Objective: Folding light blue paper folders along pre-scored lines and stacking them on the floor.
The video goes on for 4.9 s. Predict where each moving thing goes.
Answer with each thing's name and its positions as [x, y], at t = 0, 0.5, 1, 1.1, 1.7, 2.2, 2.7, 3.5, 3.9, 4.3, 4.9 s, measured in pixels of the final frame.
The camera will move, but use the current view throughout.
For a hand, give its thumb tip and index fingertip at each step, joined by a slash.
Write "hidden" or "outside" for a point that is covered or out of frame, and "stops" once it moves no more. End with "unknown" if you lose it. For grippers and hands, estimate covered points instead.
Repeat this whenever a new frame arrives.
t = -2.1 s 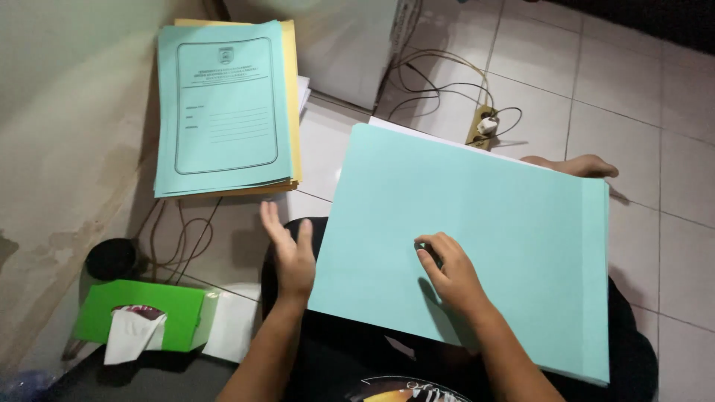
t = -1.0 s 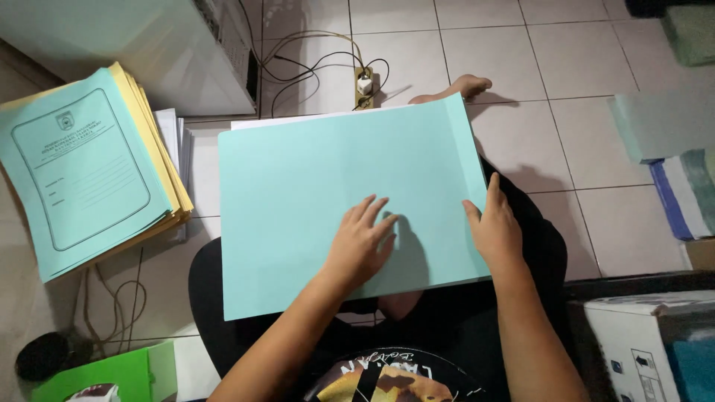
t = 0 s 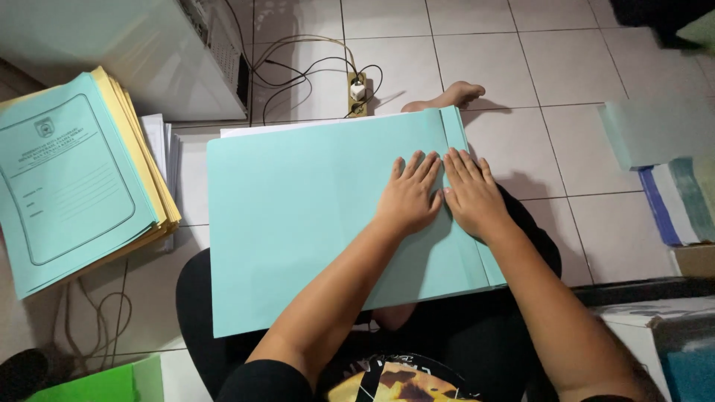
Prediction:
left hand: [440, 193]/[438, 160] [441, 191]/[435, 157] [433, 186]/[430, 153] [435, 188]/[431, 155] [444, 146]/[438, 115] [451, 165]/[449, 135] [440, 172]/[434, 142] [435, 171]/[435, 143] [400, 223]/[399, 190] [352, 153]/[339, 127] [354, 278]/[346, 240]
right hand: [447, 192]/[446, 160] [454, 209]/[448, 177] [439, 154]/[435, 126] [447, 178]/[442, 149] [445, 256]/[456, 220] [443, 250]/[453, 214] [445, 246]/[455, 211] [442, 225]/[451, 193] [424, 150]/[432, 122] [433, 226]/[446, 191] [323, 170]/[330, 140]

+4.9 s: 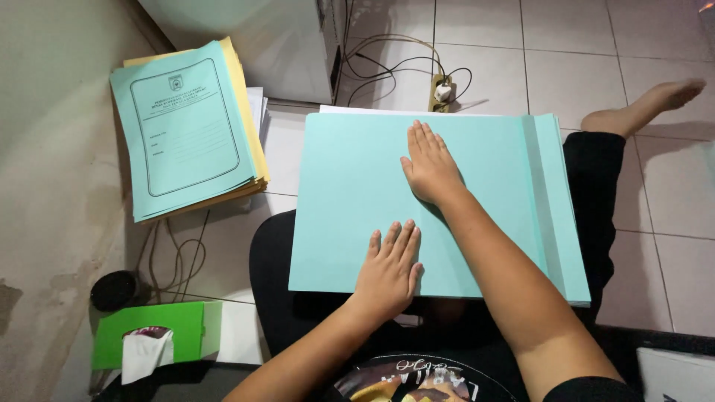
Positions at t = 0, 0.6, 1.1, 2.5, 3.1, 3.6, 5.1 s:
light blue paper folder: [422, 203] [415, 205] [410, 200] [490, 188] [473, 209] [427, 204] [418, 208]
left hand: [420, 266]/[416, 229] [432, 150]/[426, 124] [419, 186]/[416, 158] [435, 194]/[438, 204] [434, 224]/[413, 200] [428, 240]/[413, 206] [442, 157]/[438, 131]
right hand: [402, 161]/[412, 134] [487, 251]/[486, 230] [538, 240]/[547, 245] [444, 290]/[446, 247] [508, 252]/[540, 226] [480, 230]/[493, 196] [449, 157]/[460, 130]

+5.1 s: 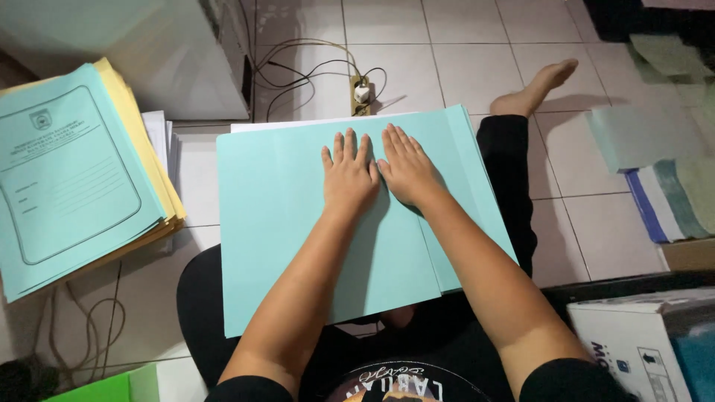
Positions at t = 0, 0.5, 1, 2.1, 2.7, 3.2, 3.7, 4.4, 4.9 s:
light blue paper folder: [357, 218] [357, 217] [353, 216] [356, 212] [355, 212] [346, 214] [347, 217] [358, 210] [336, 214]
left hand: [373, 164]/[365, 138] [373, 163]/[364, 138] [369, 166]/[363, 139] [387, 206]/[377, 176] [404, 150]/[393, 123] [379, 137]/[365, 113] [334, 263]/[322, 229] [332, 160]/[311, 135] [402, 303]/[420, 267]
right hand: [380, 163]/[386, 134] [394, 212]/[398, 179] [390, 190]/[395, 160] [382, 161]/[390, 134] [407, 268]/[409, 234] [397, 268]/[408, 227] [383, 227]/[396, 191] [376, 174]/[389, 145] [457, 186]/[447, 164]

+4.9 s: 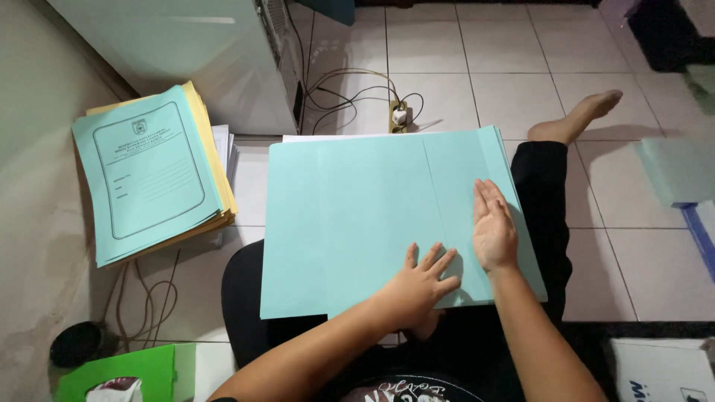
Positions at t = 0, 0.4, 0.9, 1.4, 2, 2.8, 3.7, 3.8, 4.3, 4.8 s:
light blue paper folder: [378, 221] [387, 204] [381, 169] [190, 145] [164, 173] stops
light blue paper folder: [299, 223] [299, 223] [299, 223] [299, 223] [299, 223] [401, 220] [388, 226] [387, 224] stops
left hand: [436, 313]/[456, 279] [402, 249]/[414, 234] [348, 247]/[355, 262] [192, 221]/[200, 241] [166, 218]/[166, 243] [470, 219]/[481, 210] [492, 192]/[490, 165] [491, 191]/[487, 163] [485, 188]/[485, 161] [481, 186]/[482, 160]
right hand: [496, 202]/[487, 181] [471, 213]/[470, 191] [405, 212]/[407, 197] [359, 243]/[355, 237] [360, 243]/[356, 239] [536, 254]/[549, 239] [505, 243]/[504, 213] [500, 242]/[505, 212] [493, 216]/[499, 189] [490, 153]/[481, 132]

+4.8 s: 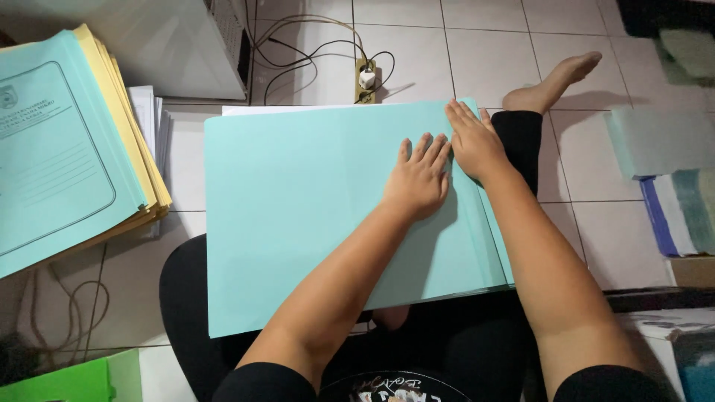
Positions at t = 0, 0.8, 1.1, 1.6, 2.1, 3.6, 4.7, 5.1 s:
light blue paper folder: [344, 212] [346, 215] [345, 217] [351, 211] [351, 210] [307, 236] [316, 227] [315, 226]
left hand: [446, 174]/[447, 144] [444, 180]/[444, 144] [439, 185]/[444, 158] [407, 252]/[416, 249] [405, 252]/[415, 250] [262, 269]/[214, 236] [349, 160]/[350, 133] [336, 145]/[333, 119]
right hand: [455, 133]/[446, 108] [487, 307]/[496, 288] [497, 275]/[503, 266] [497, 263]/[512, 256] [483, 253]/[500, 256] [374, 302]/[382, 244] [363, 221]/[366, 184] [364, 217]/[365, 181]

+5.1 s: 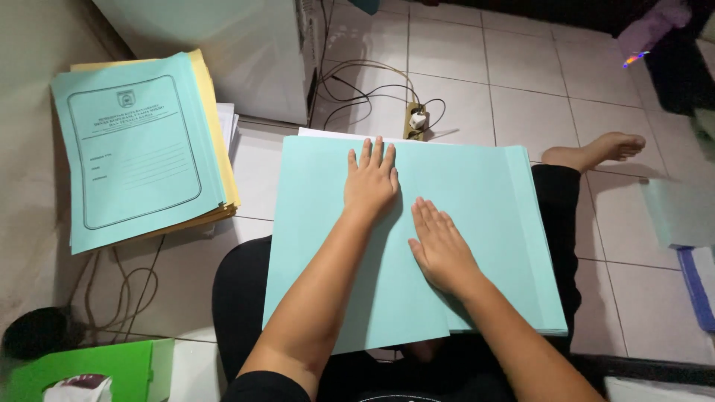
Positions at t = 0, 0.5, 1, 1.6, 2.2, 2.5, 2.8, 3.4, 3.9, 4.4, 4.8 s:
light blue paper folder: [360, 240] [360, 243] [358, 237] [359, 235] [361, 235] [363, 227] [357, 231] [364, 181] [308, 197] [110, 141] [135, 149]
left hand: [392, 169]/[390, 146] [399, 178]/[397, 153] [386, 169]/[385, 144] [405, 187]/[411, 161] [385, 156]/[376, 130] [387, 157]/[379, 127] [415, 266]/[411, 222] [308, 310]/[330, 310] [316, 275]/[328, 290] [152, 210]/[152, 218] [143, 207]/[166, 224]
right hand: [410, 237]/[414, 205] [408, 237]/[411, 203] [409, 231]/[410, 198] [411, 255]/[413, 221] [403, 185]/[404, 157] [407, 213]/[408, 182] [427, 251]/[430, 220] [426, 257]/[406, 239] [398, 230]/[369, 239] [343, 251]/[340, 251] [351, 254]/[348, 254]

